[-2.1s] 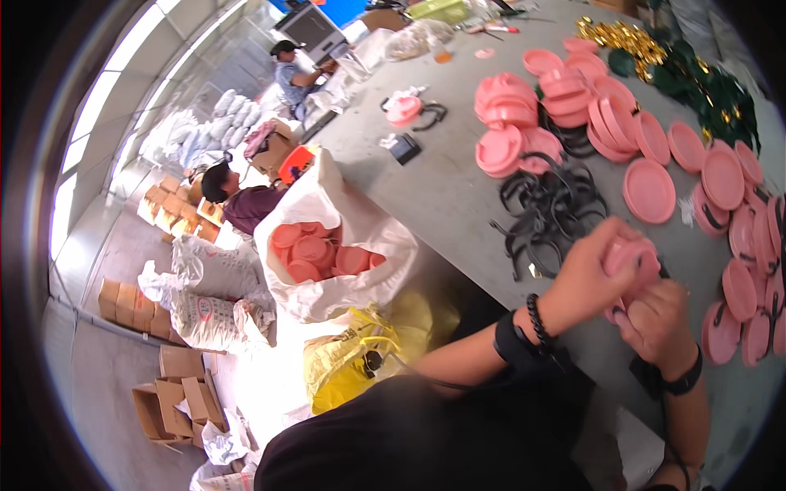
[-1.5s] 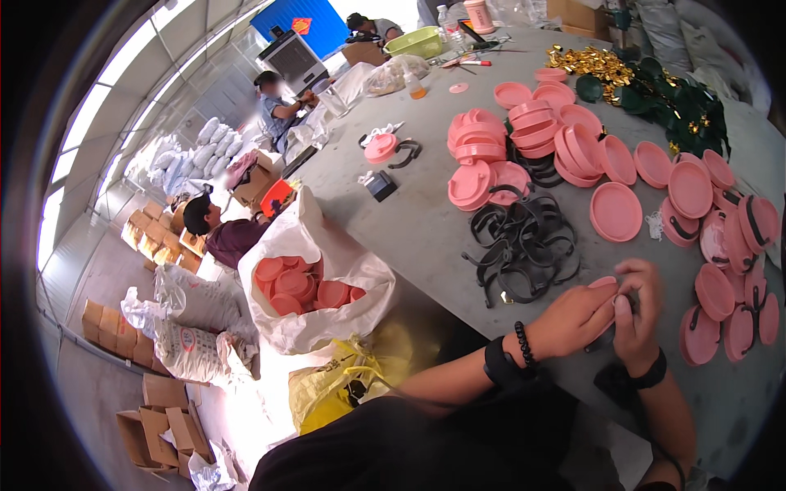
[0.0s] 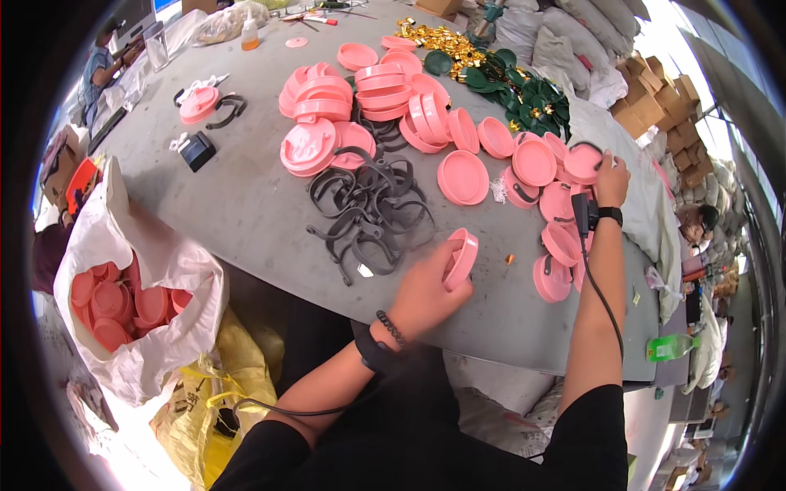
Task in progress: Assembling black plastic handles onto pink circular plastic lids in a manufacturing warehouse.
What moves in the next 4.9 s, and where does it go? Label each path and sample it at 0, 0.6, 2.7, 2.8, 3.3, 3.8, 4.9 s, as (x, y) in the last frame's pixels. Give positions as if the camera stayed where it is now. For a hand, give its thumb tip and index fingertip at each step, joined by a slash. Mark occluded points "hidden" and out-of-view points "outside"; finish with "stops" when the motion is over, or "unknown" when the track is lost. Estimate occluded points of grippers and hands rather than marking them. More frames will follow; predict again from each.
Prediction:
pink round lid: (582, 162) (532, 149) hidden hidden hidden hidden hidden
pink round lid: (461, 259) (417, 251) (416, 247) (409, 257) (402, 285) (390, 264) (383, 261)
black curved handle: hidden (429, 193) (450, 275) (442, 273) (447, 287) (425, 245) (422, 240)
left hand: (461, 280)/(460, 244) (406, 257)/(405, 229) (421, 277)/(425, 232) (420, 290)/(422, 240) (416, 268)/(424, 254) (388, 240)/(404, 234) (374, 227)/(396, 228)
right hand: (605, 151)/(607, 159) (428, 214)/(421, 196) (447, 272)/(434, 272) (451, 261)/(433, 267) (431, 270)/(439, 249) (415, 307)/(409, 285) (404, 311)/(403, 288)

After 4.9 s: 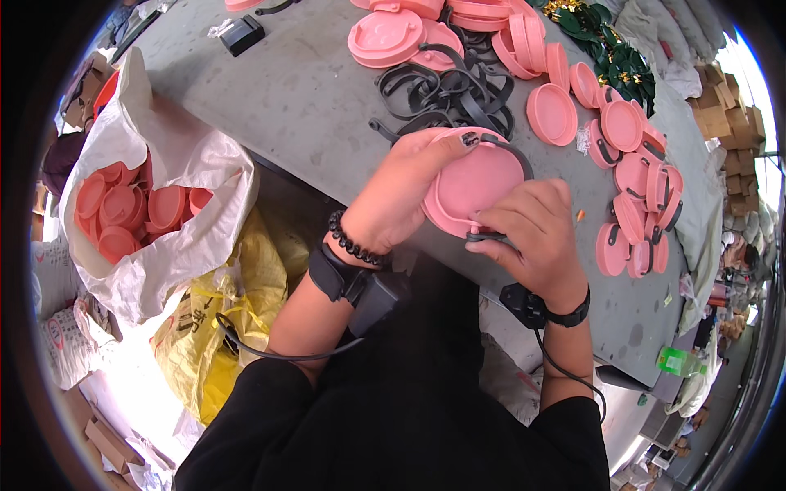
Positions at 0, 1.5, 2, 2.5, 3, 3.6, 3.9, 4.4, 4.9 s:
pink round lid: (474, 182) (575, 170) (668, 135) (661, 143) stops
black curved handle: (526, 169) (609, 198) (671, 137) (653, 134) stops
pink round lid: (386, 38) (386, 38) (386, 38) (392, 40) (378, 25) (489, 134) (494, 170) (541, 118) (585, 141)
black curved handle: hidden hidden hidden (500, 79) (533, 85) (578, 190) (584, 218) (598, 158) (681, 187)
left hand: (470, 137)/(493, 146) (535, 175)/(567, 153) (423, 27)/(441, 28) (386, 18)/(386, 16) (401, 38)/(359, 7) (480, 210)/(503, 139) (481, 253)/(520, 158) (578, 205)/(491, 20) (578, 229)/outside
right hand: (477, 246)/(486, 220) (531, 198)/(589, 138) (657, 139)/(677, 117) (500, 90)/(501, 73) (539, 83)/(531, 96) (525, 216)/(545, 186) (517, 245)/(551, 203) (557, 186)/(569, 167) (590, 159)/(604, 127)

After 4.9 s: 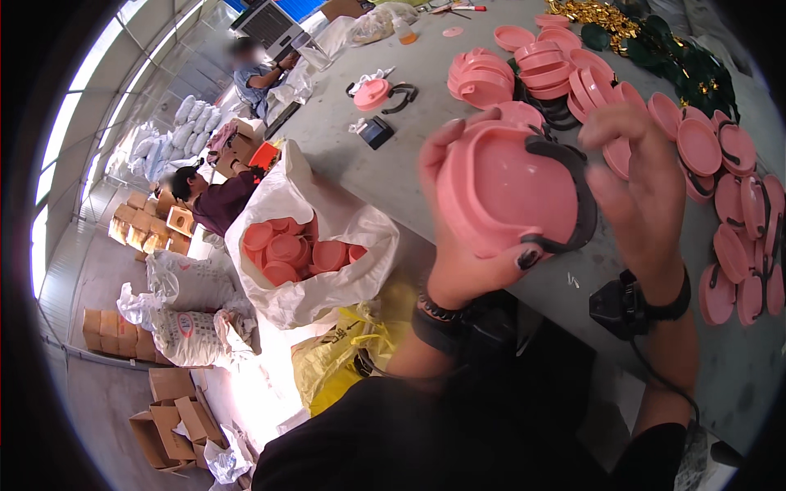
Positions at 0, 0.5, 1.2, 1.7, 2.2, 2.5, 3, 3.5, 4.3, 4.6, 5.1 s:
pink round lid: (510, 190) (515, 231) (500, 227) (512, 213) (547, 270) (580, 173) (726, 134) stops
black curved handle: (586, 190) (587, 227) (566, 238) (504, 232) (541, 272) (591, 145) (738, 139) (727, 148) stops
pink round lid: (618, 153) (618, 153) (618, 153) (618, 153) (618, 153) (618, 153) (618, 153) (596, 131) (474, 194) (481, 200) (491, 214)
black curved handle: hidden hidden hidden hidden hidden hidden hidden hidden (583, 159) (554, 181) (519, 268)
left hand: (550, 253)/(454, 117) (556, 312)/(467, 180) (508, 288)/(466, 145) (481, 196)/(508, 153) (511, 235)/(536, 194) (475, 181)/(530, 178) (510, 205)/(516, 192) (509, 201)/(497, 172) (438, 182)/(462, 167) (447, 184)/(480, 168) (468, 184)/(500, 178)
right hand: (574, 197)/(583, 165) (570, 170)/(564, 151) (560, 192)/(551, 167) (506, 254)/(539, 251) (526, 218)/(530, 192) (614, 157)/(609, 135) (691, 134)/(694, 121) (616, 144)/(612, 133) (572, 157)/(579, 158) (549, 204)/(562, 205) (527, 281)/(548, 271)

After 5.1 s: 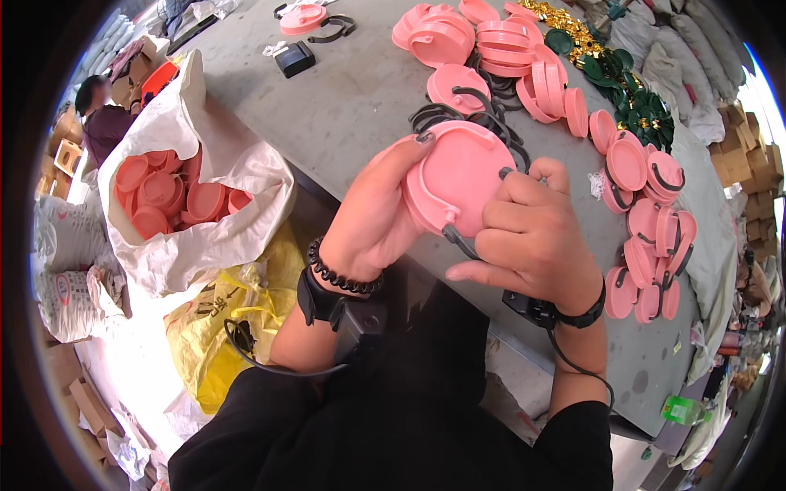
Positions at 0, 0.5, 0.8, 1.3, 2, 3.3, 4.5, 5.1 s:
pink round lid: (459, 178) (461, 184) (465, 184) (461, 180) (467, 174) (451, 194) (523, 145) (671, 149)
black curved handle: (464, 243) (476, 236) (481, 236) (470, 233) (519, 208) (512, 186) (564, 158) (682, 153)
left hand: (421, 136)/(457, 139) (437, 148)/(465, 149) (434, 147)/(465, 145) (439, 151)/(462, 140) (459, 161)/(456, 143) (444, 183)/(444, 159) (524, 202)/(504, 134) (421, 174)/(433, 146)
right hand: (470, 259)/(500, 253) (455, 240)/(480, 224) (456, 242)/(484, 227) (453, 236)/(484, 230) (506, 168)/(518, 153) (482, 179)/(486, 145) (543, 175)/(552, 150) (662, 159)/(682, 152)

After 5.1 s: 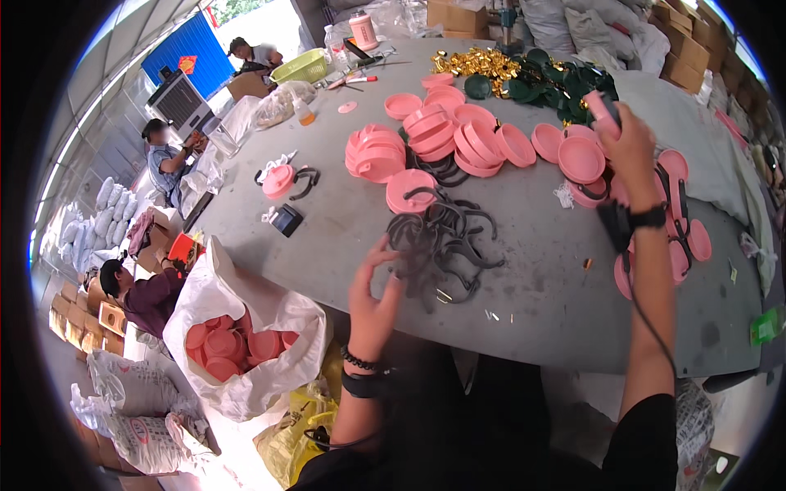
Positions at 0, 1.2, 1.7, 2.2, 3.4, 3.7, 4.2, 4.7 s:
pink round lid: (484, 141) (513, 140) (386, 255) (351, 257) (349, 268) (358, 280) (361, 284) (365, 284)
black curved handle: hidden hidden hidden (423, 191) (399, 272) (384, 301) (384, 310) (387, 308)
pink round lid: (516, 145) (568, 145) (532, 174) stops
left hand: (400, 278)/(398, 255) (410, 272)/(390, 242) (366, 262)/(363, 246) (328, 264)/(336, 246) (312, 270)/(334, 248) (328, 272)/(353, 256) (336, 276)/(351, 259) (341, 276)/(357, 260)
right hand: (598, 132)/(611, 110) (530, 135)/(520, 130) (404, 223)/(401, 218) (437, 196)/(437, 177) (387, 284)/(391, 269) (385, 307)/(391, 290) (384, 319)/(386, 299) (383, 319)/(390, 303)

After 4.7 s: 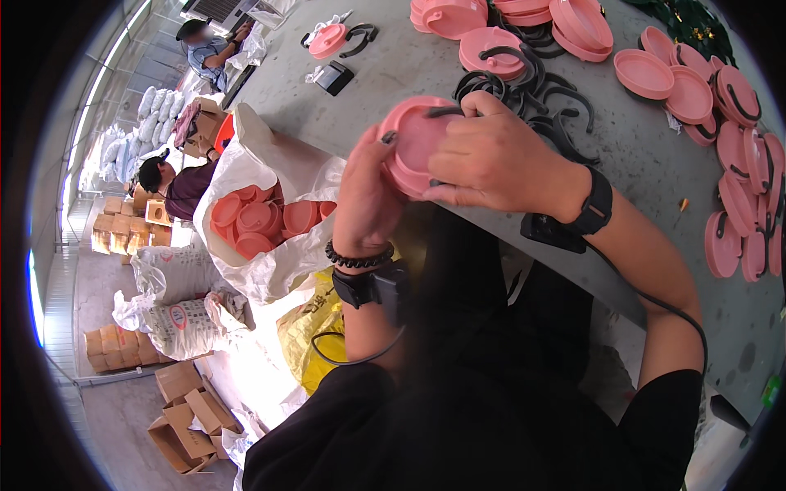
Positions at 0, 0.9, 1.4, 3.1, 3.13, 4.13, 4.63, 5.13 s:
pink round lid: (420, 146) (446, 137) (426, 137) (714, 44) (724, 59) (730, 90) stops
black curved handle: (445, 182) (499, 147) (477, 131) (723, 43) (732, 58) (731, 103) stops
left hand: (390, 133)/(413, 116) (416, 131)/(426, 110) (390, 115)/(408, 102) (424, 141)/(411, 111) (434, 141)/(418, 110) (466, 146)/(453, 120) (470, 142)/(457, 123) (472, 140)/(460, 125)
right hand: (437, 195)/(450, 175) (469, 95)/(462, 81) (457, 118)/(448, 95) (703, 50)/(720, 40) (710, 61)/(729, 51) (578, 62)/(581, 9) (583, 26)/(590, 14) (579, 47)/(587, 21)

